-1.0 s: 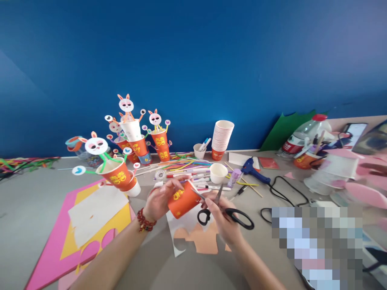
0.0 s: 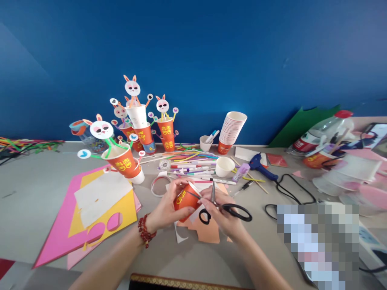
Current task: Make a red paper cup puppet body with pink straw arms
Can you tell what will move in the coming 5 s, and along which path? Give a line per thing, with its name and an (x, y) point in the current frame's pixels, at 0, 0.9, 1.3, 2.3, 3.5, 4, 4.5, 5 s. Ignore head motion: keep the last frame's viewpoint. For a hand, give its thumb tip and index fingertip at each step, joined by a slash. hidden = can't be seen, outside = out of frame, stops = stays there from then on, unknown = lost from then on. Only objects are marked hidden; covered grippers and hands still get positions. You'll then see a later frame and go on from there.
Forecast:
red paper cup: (187, 201) (187, 194) (186, 190) (189, 212) (158, 180) stops
black-handled scissors: (218, 206) (215, 206) (254, 213) (243, 218) (251, 217) stops
left hand: (193, 208)/(189, 183) (193, 208)/(183, 176) (184, 205)/(178, 174) (187, 232)/(191, 193) (163, 188)/(154, 176) (158, 192)/(141, 173) (198, 229)/(199, 201) (201, 221)/(201, 197)
right hand: (204, 199)/(201, 205) (202, 199)/(197, 201) (237, 199)/(228, 188) (245, 211)/(236, 198) (207, 209)/(200, 204) (212, 206)/(205, 203) (205, 192)/(198, 190) (183, 163)/(184, 157)

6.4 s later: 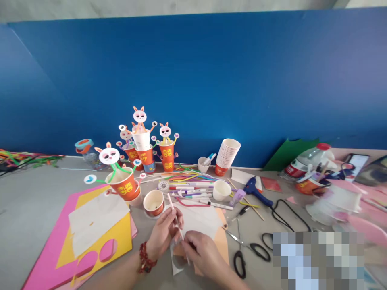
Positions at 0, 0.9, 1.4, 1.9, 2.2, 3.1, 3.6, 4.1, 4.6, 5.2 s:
pale pink straw: (178, 227) (169, 221) (173, 248) (177, 251) (177, 251) (172, 239) stops
purple straw: hidden hidden hidden hidden hidden (182, 217) (184, 221) (185, 223) (188, 200) (184, 195)
left hand: (177, 210)/(180, 214) (156, 190)/(160, 199) (193, 226)/(189, 232) (197, 237)/(195, 243) (197, 237)/(195, 243) (183, 213)/(181, 219) (183, 212)/(179, 221) (183, 213)/(181, 219) (183, 214)/(182, 214) (184, 214)/(183, 216)
right hand: (186, 242)/(189, 253) (182, 237)/(187, 264) (195, 193)/(191, 195) (190, 193)/(188, 195) (189, 193)/(188, 195) (188, 223)/(188, 221) (188, 226)/(189, 234) (192, 221)/(194, 226) (195, 206)/(194, 209) (179, 177)/(180, 172)

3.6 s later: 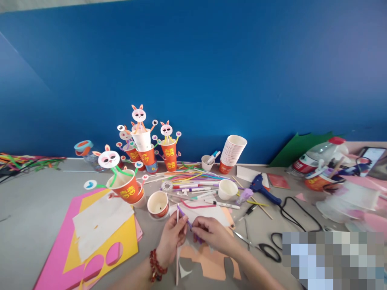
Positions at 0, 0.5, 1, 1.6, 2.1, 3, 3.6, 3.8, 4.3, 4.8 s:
pale pink straw: (177, 245) (177, 245) (177, 243) (178, 243) (178, 242) (181, 239) (183, 243) (184, 245) (179, 236) (170, 234)
purple straw: (189, 224) (191, 225) (193, 202) (188, 196) (188, 196) hidden hidden hidden hidden hidden
bright pink bendy straws: (198, 207) (198, 207) (198, 207) (198, 207) (198, 207) (204, 225) (200, 228) (201, 231) (196, 228) (191, 262)
left hand: (188, 214)/(184, 223) (188, 215)/(186, 221) (188, 216)/(187, 216) (189, 216)/(188, 218) (188, 215)/(188, 219) (199, 222)/(197, 221) (194, 220)/(192, 225) (197, 223)/(195, 227) (188, 216)/(186, 218) (187, 218)/(189, 226)
right hand: (193, 228)/(195, 236) (197, 223)/(199, 228) (200, 207)/(199, 210) (182, 177)/(183, 171) (195, 183)/(193, 184) (201, 228)/(206, 228) (197, 238)/(205, 243) (196, 241)/(204, 246) (202, 234)/(201, 246) (209, 258)/(215, 268)

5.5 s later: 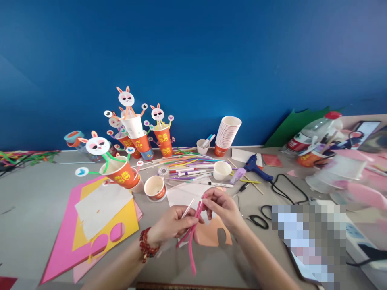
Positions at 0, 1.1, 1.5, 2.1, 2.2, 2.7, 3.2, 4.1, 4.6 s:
pale pink straw: (178, 222) (181, 226) (185, 227) (175, 224) (170, 222) (165, 222) (161, 226) (171, 231) (166, 238)
bright pink bendy straws: (193, 227) (196, 227) (196, 226) (201, 210) (201, 209) (200, 207) (201, 210) (202, 202) (200, 204)
left hand: (199, 217)/(202, 224) (202, 219)/(203, 227) (204, 210)/(207, 218) (195, 215)/(192, 226) (188, 213)/(187, 221) (178, 216)/(177, 226) (178, 219)/(176, 231) (189, 214)/(186, 223) (179, 218)/(178, 228)
right hand: (204, 199)/(204, 200) (200, 206)/(202, 208) (199, 203)/(204, 207) (211, 190)/(213, 196) (211, 191)/(214, 195) (213, 193)/(218, 198) (210, 196)/(216, 202) (217, 191)/(222, 196) (216, 192)/(221, 198)

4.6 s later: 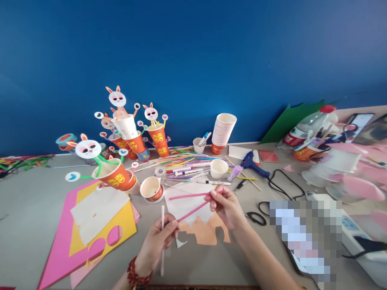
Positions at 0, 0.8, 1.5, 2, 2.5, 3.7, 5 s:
black-handled scissors: (247, 217) (247, 217) (247, 217) (247, 217) (247, 217) (210, 233) (214, 232)
pale pink straw: (163, 239) (176, 220) (179, 223) (180, 223) (174, 219) (166, 230) (166, 229)
bright pink bendy straws: (196, 204) (190, 222) (192, 224) (193, 221) (187, 214) (180, 233) (176, 235)
left hand: (175, 219)/(175, 228) (197, 211)/(194, 217) (199, 210)/(197, 217) (199, 209)/(199, 214) (190, 202)/(192, 207) (191, 223)/(189, 232) (190, 221)/(188, 232)
right hand: (212, 192)/(218, 196) (200, 195)/(199, 203) (199, 197)/(197, 200) (194, 202)/(198, 206) (245, 221)/(253, 215) (210, 246)/(219, 238) (209, 240)/(228, 236)

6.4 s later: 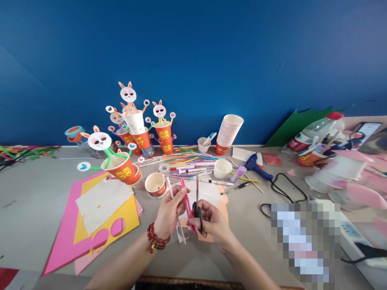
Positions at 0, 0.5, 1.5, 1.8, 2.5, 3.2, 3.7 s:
black-handled scissors: (198, 208) (197, 209) (200, 205) (199, 205) (215, 228) (214, 226) (213, 225)
pale pink straw: (176, 209) (178, 216) (172, 227) (173, 225) (167, 218) stops
bright pink bendy straws: (187, 205) (185, 203) (184, 205) (182, 210) (182, 221) stops
left hand: (186, 188)/(188, 193) (183, 187)/(186, 192) (187, 220)/(197, 215) (189, 222)/(201, 221) (192, 214)/(190, 220) stops
right hand: (188, 221)/(197, 214) (186, 224)/(198, 214) (192, 220)/(198, 213) (193, 220)/(196, 215) (211, 241)/(222, 234) (209, 239)/(222, 233) (210, 239)/(224, 231)

